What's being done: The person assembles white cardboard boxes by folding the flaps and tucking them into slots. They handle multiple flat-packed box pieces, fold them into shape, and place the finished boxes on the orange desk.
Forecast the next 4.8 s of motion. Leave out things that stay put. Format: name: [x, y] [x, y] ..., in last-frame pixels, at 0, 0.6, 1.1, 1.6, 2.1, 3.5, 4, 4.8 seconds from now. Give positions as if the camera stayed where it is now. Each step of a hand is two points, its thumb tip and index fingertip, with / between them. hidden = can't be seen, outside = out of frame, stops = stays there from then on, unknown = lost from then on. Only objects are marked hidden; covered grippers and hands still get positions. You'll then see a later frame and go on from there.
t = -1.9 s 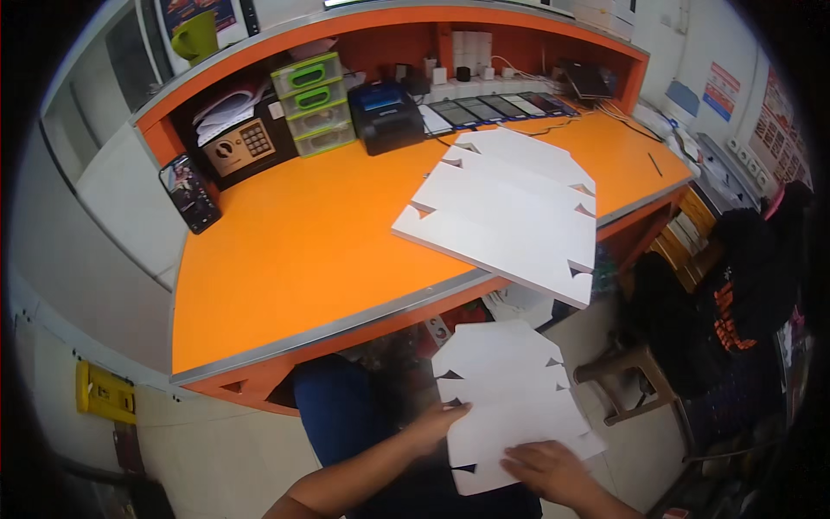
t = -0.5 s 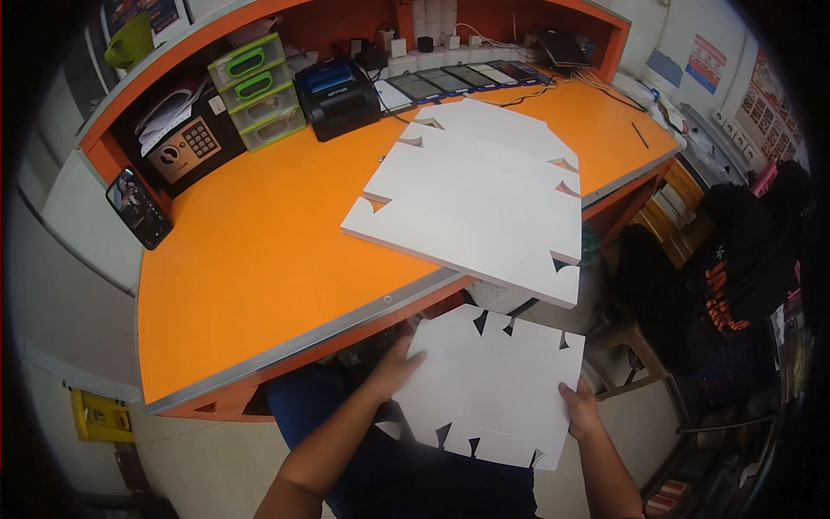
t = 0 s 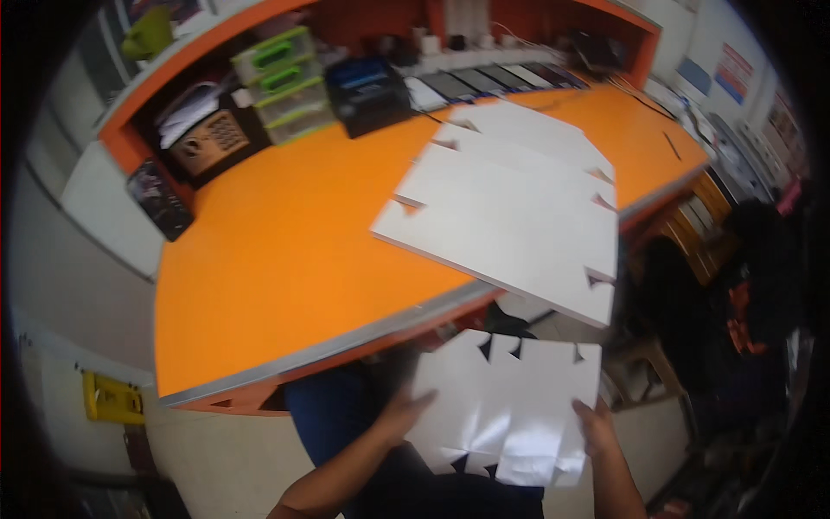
white and red cardboard box blanks: [503, 407] [529, 379] [519, 387] [521, 396] [521, 402] [511, 427] [522, 409] [516, 402]
left hand: [435, 393]/[435, 384] [483, 411]/[492, 408] [436, 387]/[421, 357] [512, 333]/[517, 320] [509, 331]/[520, 323] [504, 384]/[503, 349] [519, 353]/[515, 336] [472, 366]/[451, 342]
right hand: [576, 404]/[576, 390] [581, 352]/[584, 332] [532, 338]/[532, 321] [529, 343]/[534, 328] [551, 345]/[549, 329] [530, 385]/[536, 352] [533, 354]/[547, 345] [547, 365]/[555, 354]

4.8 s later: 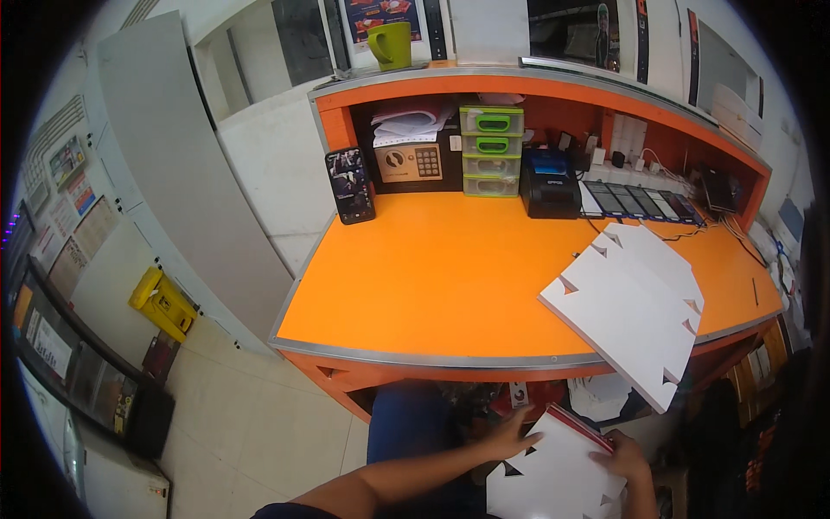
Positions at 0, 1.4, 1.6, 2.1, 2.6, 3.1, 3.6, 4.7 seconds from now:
white and red cardboard box blanks: [560, 474] [568, 444] [580, 447] [559, 485] [556, 482] [554, 471] [557, 471] [535, 501]
left hand: [541, 430]/[531, 407] [532, 430]/[539, 418] [550, 428]/[556, 419] [544, 460]/[565, 451] [524, 460]/[533, 452] [518, 462]/[518, 453] [515, 469]/[515, 461] [515, 473]/[522, 463]
right hand: [597, 451]/[606, 445] [594, 471]/[607, 447] [611, 454]/[633, 419] [585, 482]/[623, 452] outside/[551, 500] [581, 512]/[589, 501] [599, 473]/[636, 422] [586, 513]/[572, 493]

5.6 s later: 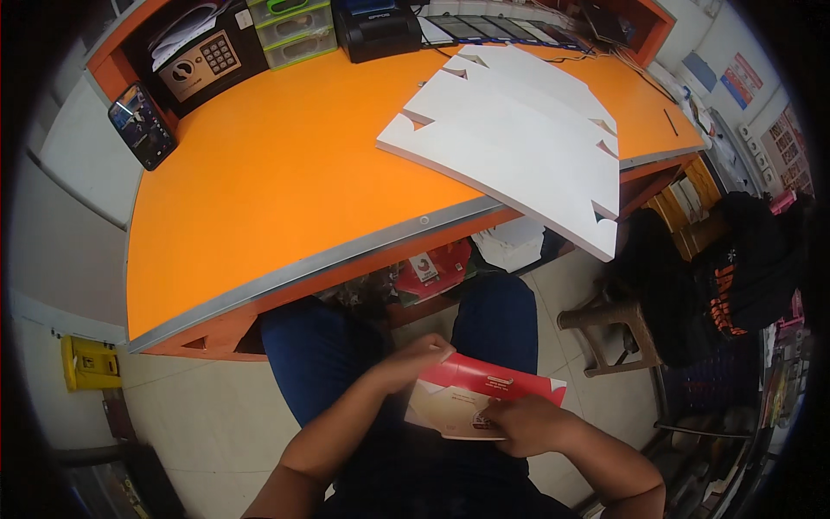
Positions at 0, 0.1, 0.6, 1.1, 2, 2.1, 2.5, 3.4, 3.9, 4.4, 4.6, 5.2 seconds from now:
white and red cardboard box blanks: [482, 393] [482, 397] [489, 396] [508, 332] [494, 329] [491, 325] [488, 331] [492, 319] [493, 333] [498, 330] [498, 328] [512, 320]
left hand: [451, 352]/[453, 352] [465, 358]/[458, 355] [492, 366]/[486, 355] [466, 332]/[469, 312] [437, 344]/[437, 331] [433, 342]/[433, 329] [433, 344]/[433, 334] [432, 345]/[430, 336] [435, 335]/[423, 338] [445, 343]/[437, 322] [442, 331]/[445, 320] [459, 335]/[459, 321]
right hand: [503, 441]/[491, 419] [500, 441]/[490, 420] [504, 436]/[490, 418] [556, 298]/[569, 278] [544, 369]/[547, 350] [540, 368]/[547, 345] [539, 369]/[546, 348] [536, 372]/[554, 344] [523, 395]/[543, 371] [520, 403]/[543, 385] [514, 406]/[545, 383] [482, 405]/[474, 378]

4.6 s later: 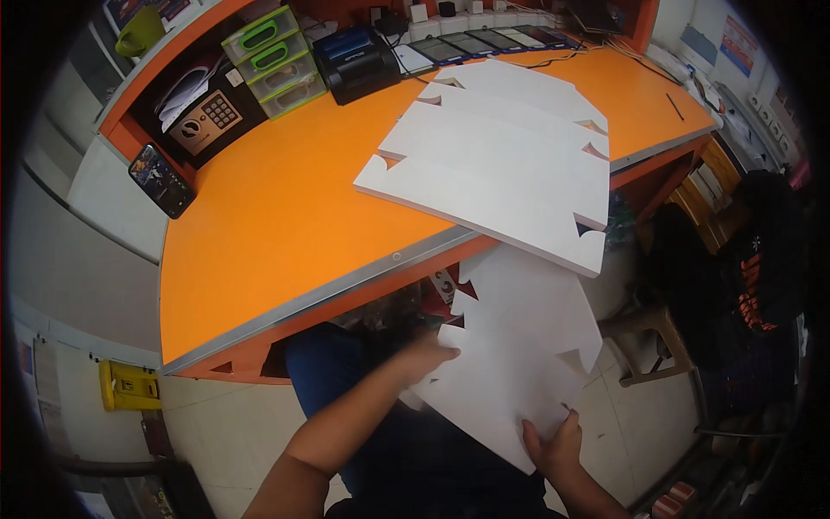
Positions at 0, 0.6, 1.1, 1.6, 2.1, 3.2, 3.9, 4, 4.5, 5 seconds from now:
white and red cardboard box blanks: [512, 348] [525, 340] [528, 345] [532, 346] [533, 345] [528, 345] [524, 346] [519, 350] [517, 353] [497, 342]
left hand: [458, 352]/[462, 342] [473, 356]/[475, 343] [468, 357]/[468, 340] [480, 361]/[475, 340] [490, 363]/[477, 339] [474, 355]/[474, 354] [493, 358]/[486, 359] [496, 351]/[489, 346] [498, 364]/[496, 354] [460, 375]/[467, 381]
right hand: [526, 426]/[558, 403] [494, 425]/[485, 399] [483, 430]/[470, 410] [480, 430]/[471, 409] [479, 429]/[471, 408] [494, 406]/[492, 386] [494, 413]/[494, 389] [497, 416]/[498, 392] [558, 403]/[566, 389] [563, 354]/[578, 348]

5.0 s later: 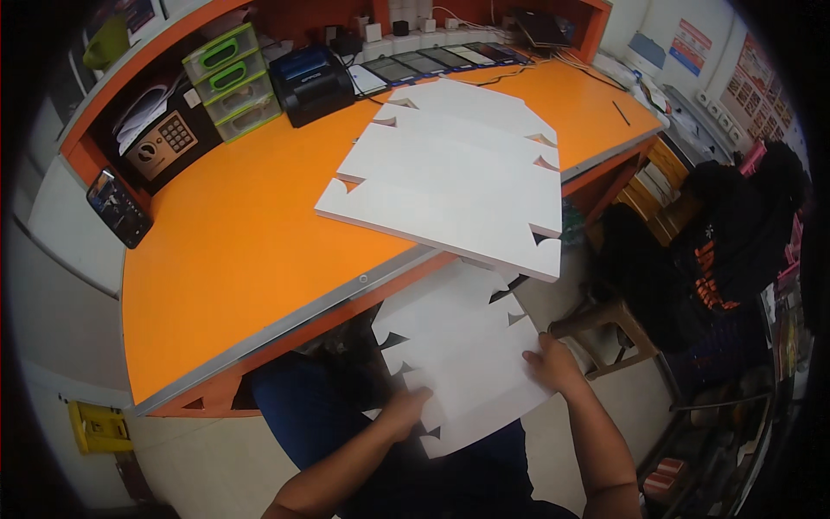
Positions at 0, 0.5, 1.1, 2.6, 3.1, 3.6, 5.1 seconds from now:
white and red cardboard box blanks: [460, 353] [455, 354] [447, 355] [434, 363] [450, 348] [470, 359] [488, 382]
left hand: [429, 389]/[436, 394] [441, 398]/[442, 388] [445, 404]/[446, 393] [433, 403]/[434, 392] [419, 388]/[423, 377] [414, 381]/[409, 361] [454, 376]/[435, 335]
right hand: [526, 356]/[540, 348] [530, 354]/[537, 336] [518, 351]/[515, 338] [485, 377]/[489, 356] [511, 352]/[517, 339] [529, 350]/[528, 348] [529, 446]/[535, 440]

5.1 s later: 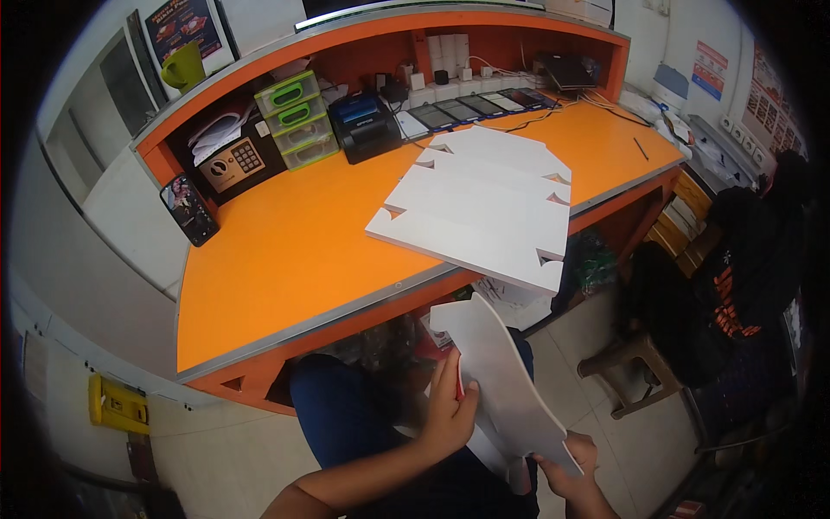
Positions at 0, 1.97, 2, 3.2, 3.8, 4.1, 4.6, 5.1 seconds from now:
white and red cardboard box blanks: [499, 389] [516, 374] [516, 376] [497, 391] [493, 391] [491, 393] [490, 388] [483, 380]
left hand: [471, 382]/[458, 345] [500, 422]/[508, 417] [496, 424]/[504, 420] [425, 384]/[425, 375] [438, 391]/[440, 381] [438, 391]/[440, 383] [432, 378]/[432, 371] [418, 342]/[422, 338]
right hand: [532, 454]/[538, 448] [564, 343]/[564, 331] [555, 345]/[556, 332] [516, 347]/[516, 325] [512, 349]/[510, 341] [508, 365]/[507, 358] [526, 367]/[515, 351] [566, 383]/[568, 368]

